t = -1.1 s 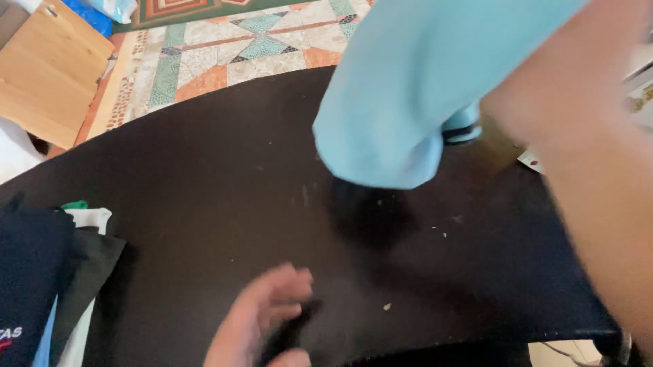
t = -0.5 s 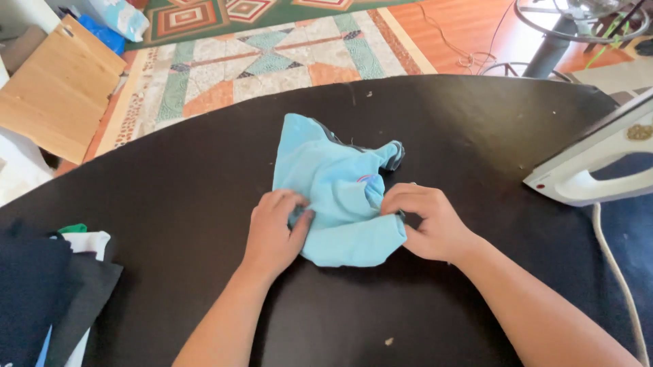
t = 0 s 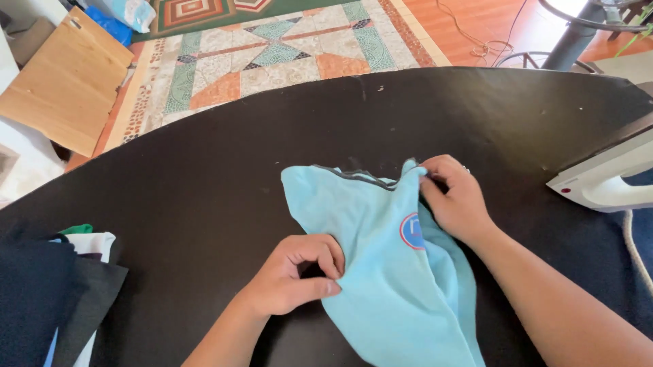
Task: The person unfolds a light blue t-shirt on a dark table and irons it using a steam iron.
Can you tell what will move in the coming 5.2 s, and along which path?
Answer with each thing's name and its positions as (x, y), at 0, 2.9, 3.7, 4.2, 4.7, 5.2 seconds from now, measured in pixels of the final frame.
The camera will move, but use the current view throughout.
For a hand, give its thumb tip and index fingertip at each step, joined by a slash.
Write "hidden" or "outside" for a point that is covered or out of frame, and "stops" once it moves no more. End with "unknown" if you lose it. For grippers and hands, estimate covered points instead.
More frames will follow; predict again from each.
light blue t-shirt: (388, 255) (382, 218) (458, 299) (363, 246) (396, 223) (385, 201)
left hand: (338, 287)/(329, 284) outside/(362, 341) (117, 340)/(115, 351) (281, 208)/(284, 184) (291, 234)/(273, 230) (284, 174)/(283, 168)
right hand: (429, 179)/(422, 176) (405, 189)/(405, 181) (485, 230)/(496, 249) (450, 197)/(443, 177) (444, 236)/(448, 234) (458, 175)/(449, 173)

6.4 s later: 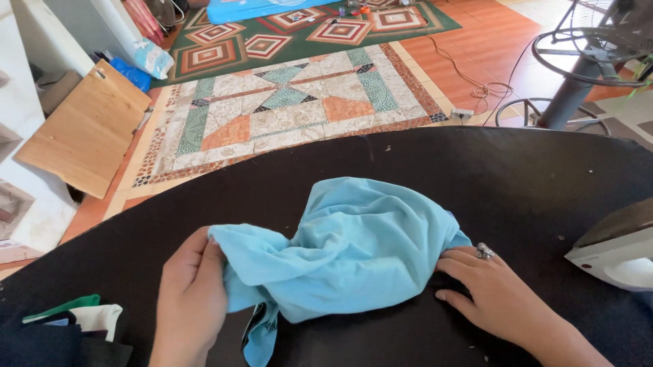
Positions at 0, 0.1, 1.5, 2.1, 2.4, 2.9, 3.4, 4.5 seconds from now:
light blue t-shirt: (352, 250) (342, 257) (417, 293) (394, 301) (381, 305) (368, 309) (377, 311) (353, 308)
left hand: (214, 238)/(240, 252) (212, 246)/(252, 244) (302, 333)/(266, 343) (150, 259)/(172, 235) (221, 253)/(230, 235) (251, 255)/(251, 252) (316, 307)/(307, 301) (162, 232)/(159, 234)
right hand: (438, 294)/(429, 271) (435, 295)/(438, 233) (555, 308)/(485, 292) (500, 220)/(495, 233) (473, 262)/(454, 262) (591, 203)/(591, 205) (454, 268)/(435, 238) (470, 291)/(468, 213)

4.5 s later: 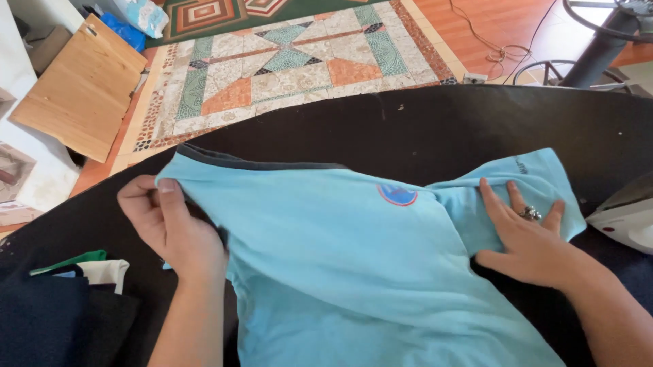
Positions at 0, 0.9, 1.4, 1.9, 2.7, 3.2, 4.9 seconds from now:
light blue t-shirt: (362, 270) (350, 267) (357, 263) (335, 256) (350, 253) (341, 262) (358, 273)
left hand: (163, 187)/(160, 189) (204, 213)/(174, 191) (299, 222)/(249, 199) (258, 207)/(212, 174) (288, 217)/(254, 185) stops
right hand: (480, 258)/(484, 179) (489, 212)/(508, 174) (485, 220)/(496, 172) (453, 217)/(481, 165) (456, 197)/(489, 219) outside/(571, 311) unknown

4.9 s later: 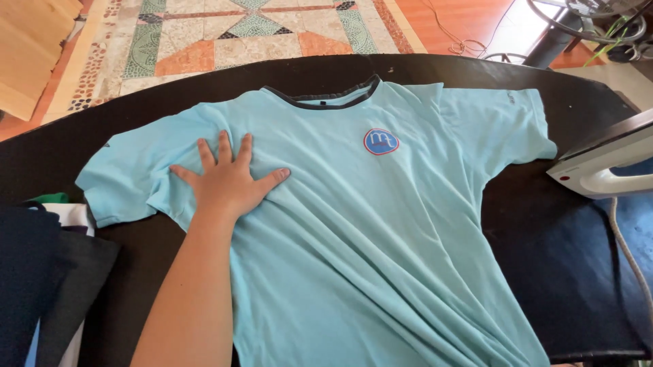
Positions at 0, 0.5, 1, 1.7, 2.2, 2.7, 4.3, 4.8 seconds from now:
light blue t-shirt: (352, 224) (376, 223) (373, 230) (362, 187) (358, 173) (361, 173) (409, 175) (312, 169)
white and lavender steam iron: (612, 163) (612, 163) (612, 163) (612, 163) (612, 163) (612, 163) (612, 163) (568, 106)
left hand: (283, 171)/(246, 138) (316, 183)/(297, 144) (231, 157)/(171, 150) (187, 138)/(154, 139) (112, 151)/(84, 135) (135, 161)/(116, 150) (142, 192)/(150, 160) (143, 201)/(143, 167)

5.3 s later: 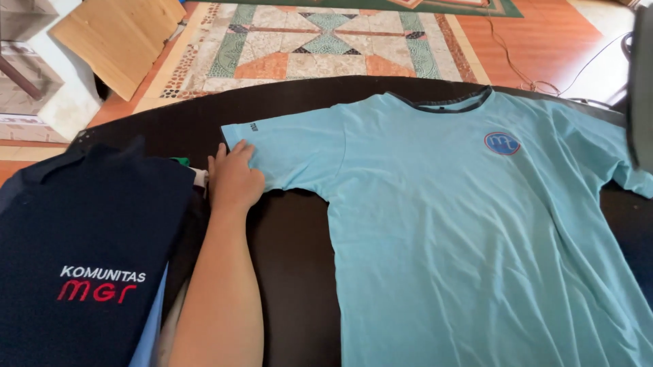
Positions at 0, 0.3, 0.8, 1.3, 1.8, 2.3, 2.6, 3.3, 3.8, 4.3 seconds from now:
white and lavender steam iron: (643, 112) (379, 121) (321, 128) (311, 125) (307, 127) (306, 134) (292, 144) (325, 140) (405, 157) (537, 171)
left hand: (248, 176)/(249, 150) (237, 173)/(238, 148) (244, 177)/(241, 149) (240, 176)/(236, 146) (241, 179)/(237, 150) (235, 183)/(235, 153) (233, 185)/(228, 154) (239, 183)/(227, 148) stops
right hand: (613, 51)/(602, 54) (361, 88)/(387, 84) (277, 112)/(303, 107) (269, 107)/(294, 100) (276, 122)/(286, 95) (274, 128)/(301, 108) (267, 142)/(285, 117) (296, 136)/(320, 120) (382, 153)/(394, 129) (525, 163)/(541, 143)

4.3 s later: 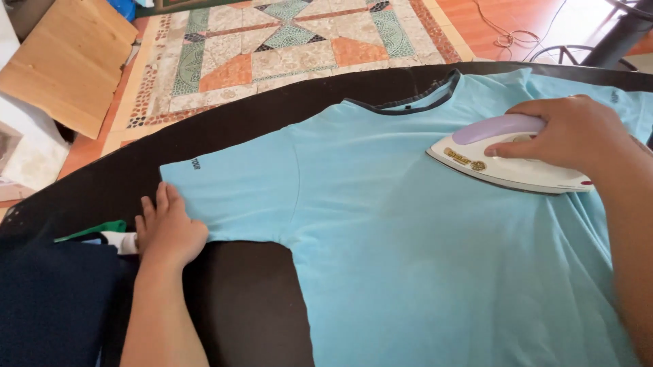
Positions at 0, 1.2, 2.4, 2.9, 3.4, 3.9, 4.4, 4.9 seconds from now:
light blue t-shirt: (444, 224) (444, 224) (444, 224) (444, 224) (429, 232) (410, 227) (419, 219) (452, 228)
white and lavender steam iron: (508, 155) (599, 129) outside outside outside outside hidden hidden
left hand: (183, 227)/(166, 187) (172, 227)/(156, 193) (174, 215)/(160, 193) (183, 199)/(172, 184) (354, 243)/(303, 203) (359, 235)/(309, 189) (345, 246)/(295, 203) (353, 354)/(325, 225)
right hand: (492, 149)/(509, 121) (572, 103)/(615, 102) outside unknown

